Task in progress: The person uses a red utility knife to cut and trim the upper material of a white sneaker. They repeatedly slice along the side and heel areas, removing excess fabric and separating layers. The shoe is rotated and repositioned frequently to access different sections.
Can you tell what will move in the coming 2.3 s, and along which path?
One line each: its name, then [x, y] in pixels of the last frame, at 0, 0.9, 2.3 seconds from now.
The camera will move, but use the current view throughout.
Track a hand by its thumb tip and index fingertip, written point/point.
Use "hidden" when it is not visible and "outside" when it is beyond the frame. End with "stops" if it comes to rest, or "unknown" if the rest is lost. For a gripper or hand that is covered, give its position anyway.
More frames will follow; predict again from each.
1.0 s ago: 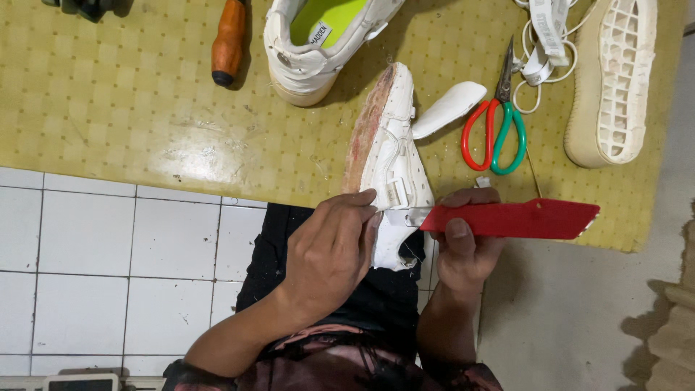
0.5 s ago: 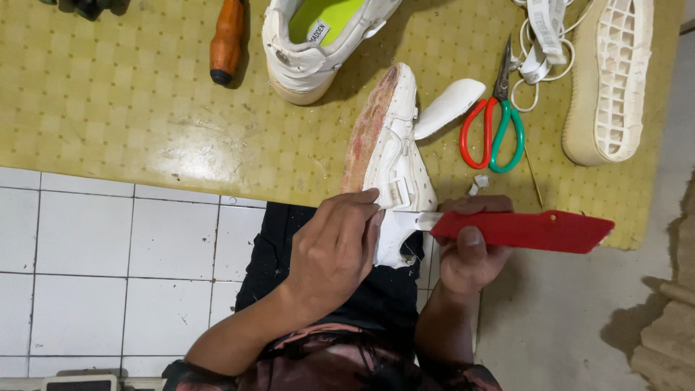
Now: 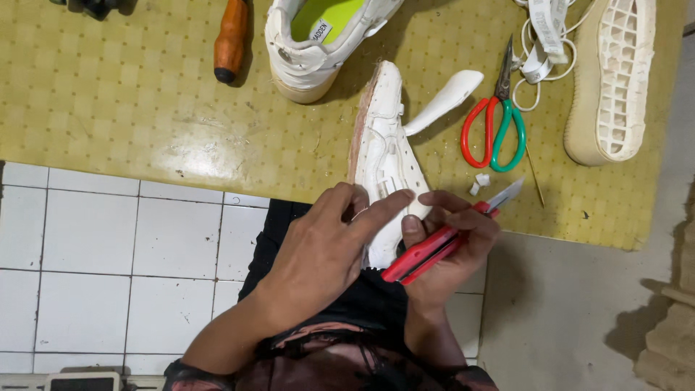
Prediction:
red utility knife: [443, 241] [489, 314] [520, 217]
left hand: [362, 238]/[407, 201] [383, 223]/[374, 195] [404, 210]/[400, 213]
right hand: [413, 225]/[452, 231] [473, 373]/[494, 300] [468, 211]/[466, 216]

